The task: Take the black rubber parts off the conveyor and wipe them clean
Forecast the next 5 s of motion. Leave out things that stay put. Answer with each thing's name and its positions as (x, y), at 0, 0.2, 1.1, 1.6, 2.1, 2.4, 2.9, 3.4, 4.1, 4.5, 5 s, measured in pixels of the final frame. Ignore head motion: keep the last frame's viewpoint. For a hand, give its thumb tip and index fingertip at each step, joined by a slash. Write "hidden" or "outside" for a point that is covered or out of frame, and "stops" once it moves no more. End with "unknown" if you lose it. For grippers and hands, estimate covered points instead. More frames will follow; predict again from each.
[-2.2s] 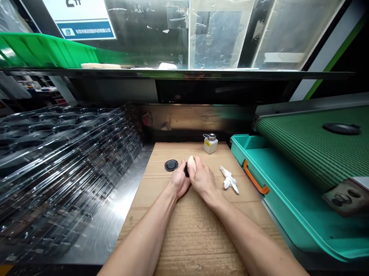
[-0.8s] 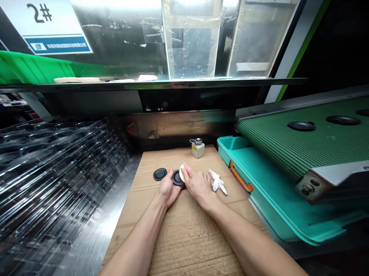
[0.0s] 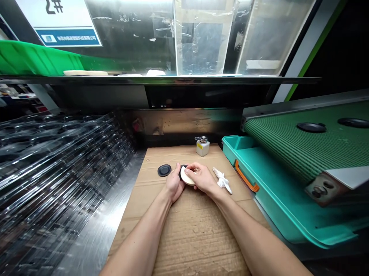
black rubber disc: (183, 171) (183, 173) (185, 173) (172, 169) (174, 172) (184, 181) (188, 181) (189, 186) (182, 174) (178, 174) (177, 171)
cream half-round sponge pad: (187, 176) (190, 184) (191, 162) (192, 185) (194, 193) (194, 193) (194, 193) (194, 193) (194, 193) (191, 192) (193, 179)
crumpled white cloth: (223, 181) (223, 181) (223, 181) (223, 181) (205, 174) (211, 174) (202, 192) (202, 196) (215, 187) (218, 189) (218, 189)
left hand: (181, 163)/(189, 164) (181, 164)/(189, 164) (181, 165)/(190, 165) (166, 163)/(177, 163) (166, 162)/(182, 166) (179, 161)/(193, 177) (186, 163)/(192, 180) (190, 164)/(194, 181) (176, 167)/(190, 172) (172, 166)/(186, 169) (171, 161)/(183, 164)
right hand: (185, 171)/(186, 171) (187, 178)/(188, 179) (189, 163)/(190, 158) (188, 172)/(192, 180) (200, 165)/(200, 169) (187, 174)/(185, 176) (189, 175)/(193, 180) (190, 176)/(194, 181) (205, 170)/(207, 175) (193, 193)/(188, 184) (191, 182)/(194, 178)

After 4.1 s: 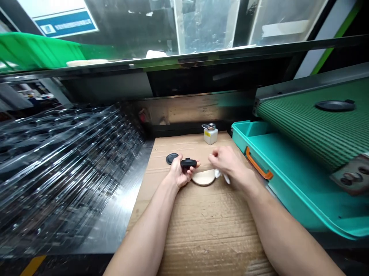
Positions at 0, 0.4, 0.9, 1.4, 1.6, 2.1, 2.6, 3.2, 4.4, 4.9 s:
black rubber disc: (189, 163) (184, 162) (182, 159) (186, 156) (186, 157) (173, 158) (176, 156) (175, 153) hidden (170, 157)
black rubber disc: (335, 105) (335, 105) (335, 105) (335, 105) (335, 105) (335, 105) (335, 105) (335, 105) (321, 89) (190, 158)
cream half-round sponge pad: (204, 177) (196, 179) (200, 166) (201, 166) (201, 166) (203, 164) (207, 162) (210, 162) hidden (203, 148)
left hand: (182, 156)/(196, 160) (178, 155)/(192, 157) (176, 150)/(188, 152) (201, 161)/(176, 139) (198, 159)/(181, 142) (172, 146)/(170, 156) (185, 161)/(173, 146) (176, 160)/(177, 146) (324, 86)/(306, 88) (186, 150)/(192, 147)
right hand: (211, 158)/(214, 162) (200, 180)/(194, 171) (197, 170)/(200, 166) (197, 167)/(201, 166) (197, 168)/(201, 166) (197, 168)/(201, 165) (199, 167)/(201, 163) (199, 167)/(202, 163) (199, 175)/(196, 168) (196, 153)/(198, 149)

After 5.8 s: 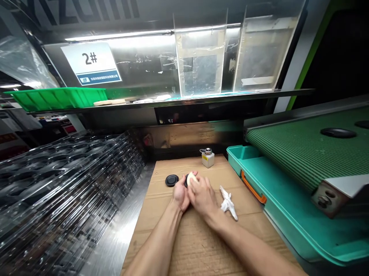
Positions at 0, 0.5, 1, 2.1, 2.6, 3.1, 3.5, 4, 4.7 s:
black rubber disc: (187, 181) (189, 181) (192, 181) hidden hidden (181, 178) (182, 177) (196, 188) (196, 189)
cream half-round sponge pad: (191, 179) (198, 182) (195, 191) (189, 186) (191, 183) (201, 194) (201, 194) hidden hidden
left hand: (187, 175)/(193, 173) (184, 175)/(190, 172) (189, 177)/(196, 175) (188, 177)/(195, 175) (190, 176)/(196, 174) (174, 175)/(181, 168) (176, 174)/(186, 170) (188, 173)/(200, 184) (188, 173)/(203, 183)
right hand: (193, 183)/(192, 178) (194, 186)/(199, 177) (193, 187)/(191, 186) (194, 179)/(195, 173) (194, 180)/(196, 174) (203, 178)/(208, 183) (220, 191)/(224, 193) (199, 181)/(196, 182) (201, 179)/(201, 182)

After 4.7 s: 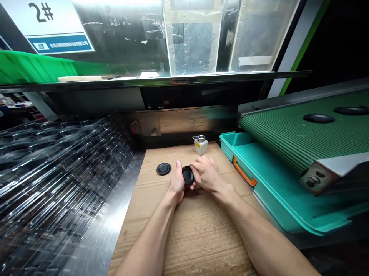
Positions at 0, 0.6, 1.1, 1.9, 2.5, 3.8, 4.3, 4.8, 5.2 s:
black rubber disc: (188, 176) (171, 167) (180, 165) (186, 166) (188, 166) hidden (167, 213) stops
black rubber disc: (318, 118) (318, 118) (318, 118) (318, 118) (318, 118) (305, 110) (176, 168) (180, 177) (179, 172)
cream half-round sponge pad: hidden (190, 181) (180, 171) hidden hidden hidden (192, 169) (187, 167) (183, 167)
left hand: (179, 160)/(195, 170) (167, 162)/(180, 158) (173, 160)/(181, 159) (192, 171)/(177, 151) (196, 171)/(185, 156) (319, 119)/(316, 106) (179, 165)/(174, 161) (179, 167)/(185, 164) (176, 163)/(184, 159)
right hand: (194, 166)/(193, 169) (189, 187)/(188, 179) (182, 175)/(179, 166) (190, 176)/(191, 175) (191, 177)/(192, 173) unknown

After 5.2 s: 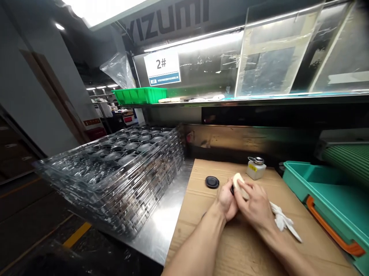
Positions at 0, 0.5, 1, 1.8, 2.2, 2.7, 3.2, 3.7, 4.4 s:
black rubber disc: (234, 189) (238, 184) (239, 184) (240, 180) (239, 184) (243, 186) (240, 184) (242, 185) (246, 187)
cream half-round sponge pad: (240, 185) (241, 176) (243, 176) (238, 191) (239, 196) (239, 199) (239, 191) (235, 189) (253, 179)
right hand: (237, 193)/(236, 183) (240, 188)/(236, 179) (241, 191)/(236, 181) (241, 200)/(235, 182) (245, 206)/(235, 186) (245, 190)/(237, 185) (246, 186)/(241, 180) (245, 183)/(243, 174) (261, 178)/(259, 172)

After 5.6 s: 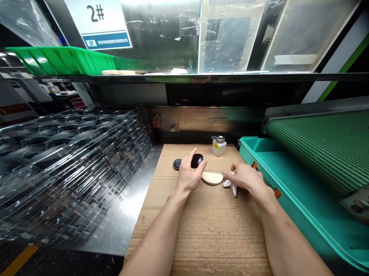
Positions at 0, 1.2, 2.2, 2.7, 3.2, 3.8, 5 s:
black rubber disc: (197, 161) (207, 180) (176, 164) (177, 163) stops
black rubber disc: outside outside outside outside (366, 87) hidden (195, 167)
cream half-round sponge pad: (212, 178) hidden (201, 173) hidden hidden (203, 161) (203, 159)
crumpled white cloth: (232, 185) (219, 192) (235, 181) stops
left hand: (205, 161)/(197, 149) (211, 165)/(214, 177) (185, 157)/(178, 154) outside outside (203, 159)/(204, 159) (193, 158)/(201, 158)
right hand: (225, 170)/(231, 172) (212, 169)/(213, 175) (207, 179)/(205, 175) unknown

